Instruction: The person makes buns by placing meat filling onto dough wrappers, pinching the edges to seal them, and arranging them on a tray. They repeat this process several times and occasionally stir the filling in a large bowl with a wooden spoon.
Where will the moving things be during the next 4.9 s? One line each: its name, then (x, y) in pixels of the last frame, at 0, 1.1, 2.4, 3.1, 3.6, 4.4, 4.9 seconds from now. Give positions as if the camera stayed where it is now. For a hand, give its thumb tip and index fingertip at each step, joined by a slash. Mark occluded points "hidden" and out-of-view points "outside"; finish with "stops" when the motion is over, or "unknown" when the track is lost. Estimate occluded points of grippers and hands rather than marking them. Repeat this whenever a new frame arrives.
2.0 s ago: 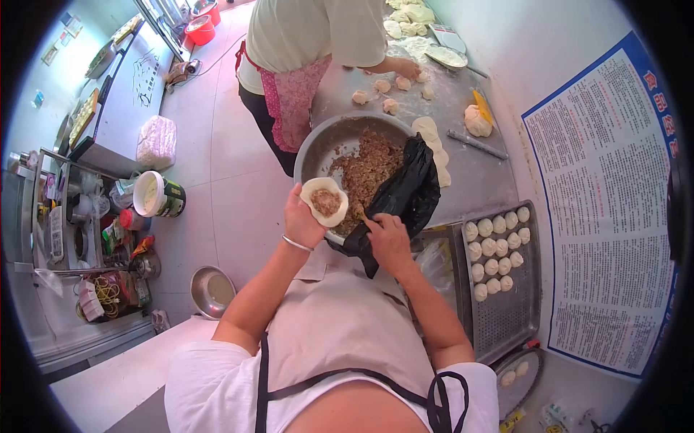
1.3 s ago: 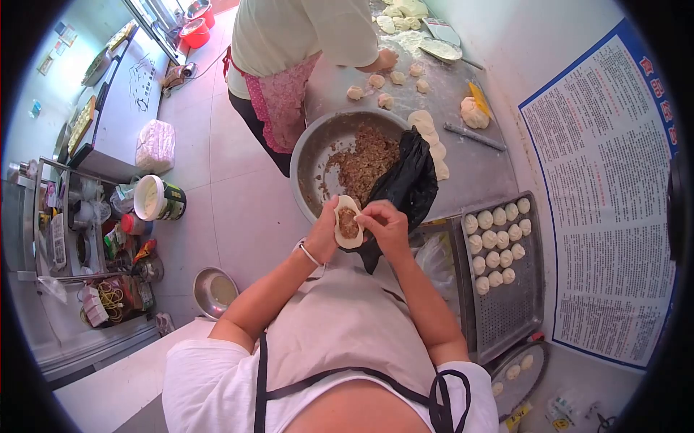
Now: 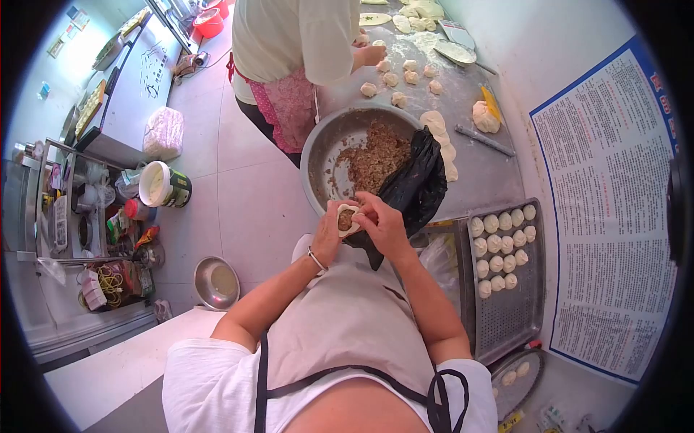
dough wrapper / meat bun: (347, 220) (345, 223) (343, 217) (401, 234) (537, 255) (531, 251) (531, 251)
left hand: (328, 199)/(357, 207) (328, 201)/(356, 209) (330, 193)/(351, 202) (391, 185)/(420, 211) (433, 194)/(443, 203) (383, 195)/(399, 198) (321, 207)/(335, 204)
right hand: (358, 216)/(359, 207) (349, 225)/(346, 215) (348, 230)/(349, 211) (399, 255)/(408, 214) (534, 253)/(542, 249) (458, 155)/(462, 145) (430, 122)/(441, 122)

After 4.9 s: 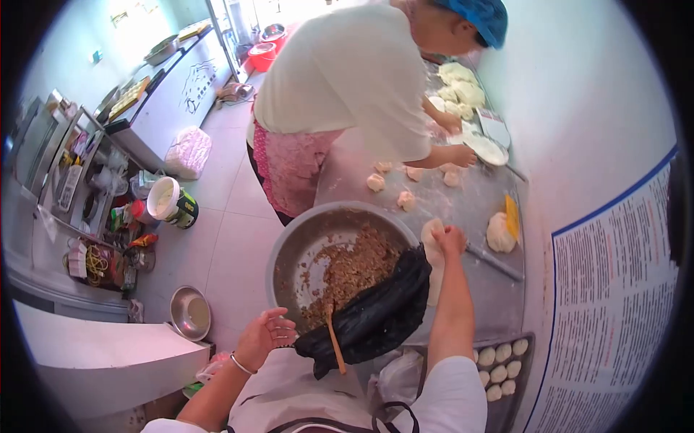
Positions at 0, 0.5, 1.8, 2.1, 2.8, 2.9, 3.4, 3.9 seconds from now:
wooden spoon: (335, 341) (335, 341) (343, 293) (329, 307) (312, 316) (315, 313) (312, 326) (326, 317)
dough wrapper / meat bun: (433, 235) (398, 252) (262, 308) (264, 307) (257, 289) (268, 286) (291, 294) (281, 297)
left hand: (265, 313)/(284, 312) (314, 246)/(340, 251) (261, 300)/(271, 296) (263, 300)/(272, 295) (248, 277)/(263, 274) (257, 271)/(274, 268) (273, 274)/(298, 272) (268, 274)/(288, 277)
right hand: (435, 232)/(448, 234) (403, 239)/(410, 222) (349, 315)/(349, 302) (336, 332)/(340, 324) (323, 343)/(317, 334) (324, 345)/(319, 334) (329, 366)/(324, 349) (334, 343)/(330, 330)

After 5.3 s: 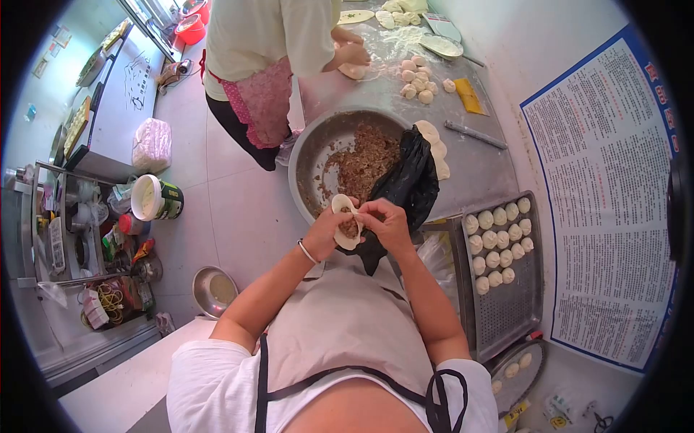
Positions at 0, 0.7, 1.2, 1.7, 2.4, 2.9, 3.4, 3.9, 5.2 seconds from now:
dough wrapper / meat bun: (346, 222) (340, 224) (335, 227) (336, 219) (331, 218) (330, 225) (346, 226) (432, 245) hidden
left hand: (348, 209)/(358, 203) (315, 191)/(349, 202) (320, 200)/(349, 213) (328, 209)/(338, 199) (313, 201)/(336, 195) (313, 201)/(338, 202) (334, 198)/(354, 203) (407, 194)/(432, 219) (334, 210)/(344, 204)
right hand: (360, 216)/(361, 206) (355, 216)/(356, 208) (344, 226)/(343, 218) (344, 219)/(346, 212) (338, 218)/(339, 209) (339, 222)/(340, 216) (351, 232)/(350, 218) (408, 261)/(422, 227) (423, 140)/(428, 131)

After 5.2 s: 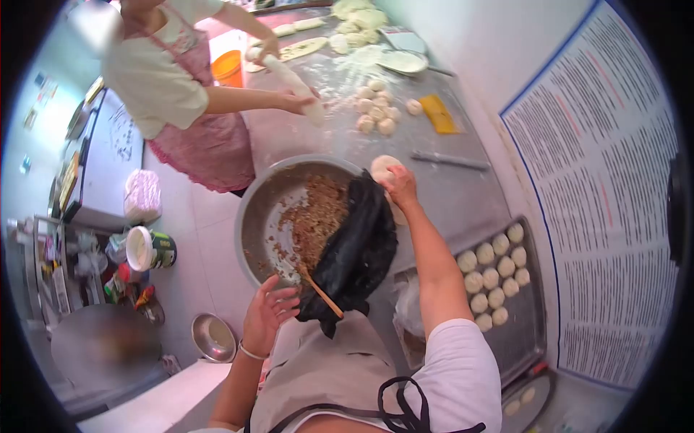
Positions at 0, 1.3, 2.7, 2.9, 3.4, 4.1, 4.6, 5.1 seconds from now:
wooden spoon: (320, 291) (295, 272) (286, 284) (291, 286) (293, 286) hidden hidden hidden
dough wrapper / meat bun: (385, 169) (235, 285) (271, 263) (274, 268) (251, 262) (267, 306) (277, 316) (272, 298)
left hand: (259, 290)/(276, 279) (227, 279)/(238, 269) (255, 252)/(272, 239) (258, 258)/(275, 244) (233, 256)/(247, 244) (253, 277)/(282, 284) (262, 282)/(298, 299) (250, 279)/(280, 280)
right hand: (382, 181)/(387, 170) (321, 280)/(311, 267) (313, 305)/(305, 292) (321, 314)/(309, 299) (331, 315)/(312, 299) (281, 298)/(282, 290) (285, 305)/(288, 295) (290, 299)/(292, 295)

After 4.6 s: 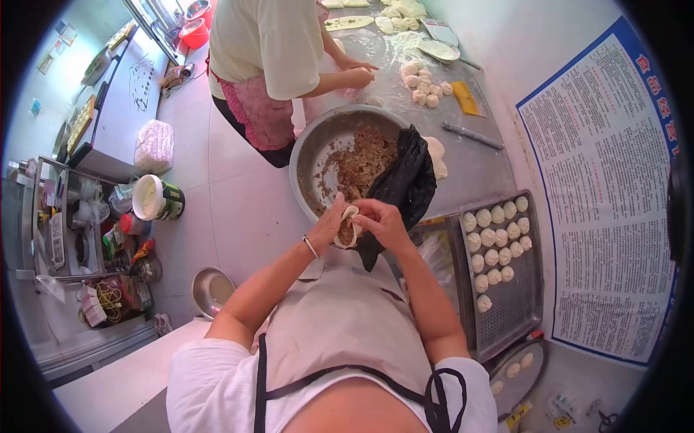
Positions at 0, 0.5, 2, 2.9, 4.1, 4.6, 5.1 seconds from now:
dough wrapper / meat bun: (347, 226) (340, 211) (341, 219) (339, 215) (507, 292) hidden hidden
left hand: (339, 191)/(364, 214) (320, 193)/(347, 197) (336, 201)/(345, 198) (320, 197)/(340, 191) (449, 208)/(450, 216) (418, 185)/(426, 192) (333, 198)/(346, 196)
right hand: (355, 217)/(357, 208) (355, 214)/(357, 212) (349, 214)/(350, 211) (349, 207)/(346, 202) (499, 290)/(511, 286) (506, 236)/(516, 228) (426, 162)/(433, 149)

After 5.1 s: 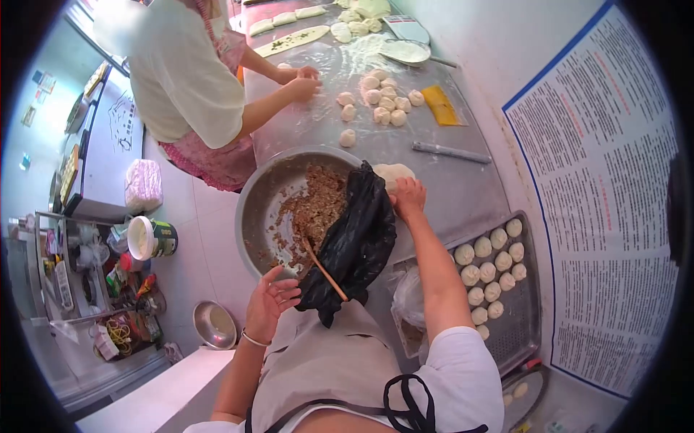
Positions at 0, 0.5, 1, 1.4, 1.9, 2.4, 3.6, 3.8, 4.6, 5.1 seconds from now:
wooden spoon: (323, 271) (323, 271) (323, 271) (323, 271) (323, 271) (307, 262) (286, 278) (277, 275) (283, 282) (259, 276)
round dough wrapper: (397, 176) (414, 177) (301, 260) (307, 264) (252, 262) (231, 274) (249, 281) (241, 270) (236, 273) (241, 263)
round dough wrapper: (400, 175) (424, 169) (315, 240) (345, 228) (398, 132) (356, 162) stops
left hand: (261, 279)/(280, 269) (291, 246)/(308, 237) (289, 231)/(320, 229) (287, 252)/(315, 243) (242, 263)/(250, 245) (222, 269)/(230, 261) (236, 275)/(248, 266) (224, 261)/(239, 250) (211, 268)/(228, 257) (214, 256)/(235, 244)
right hand: (391, 197)/(398, 181) (425, 169)/(429, 163) (304, 269)/(300, 249) (364, 224)/(344, 214) (409, 144)/(410, 133) (322, 281)/(329, 270) (303, 286)/(299, 279) (299, 289)/(293, 279) (309, 297)/(305, 289) (288, 293)/(276, 278)

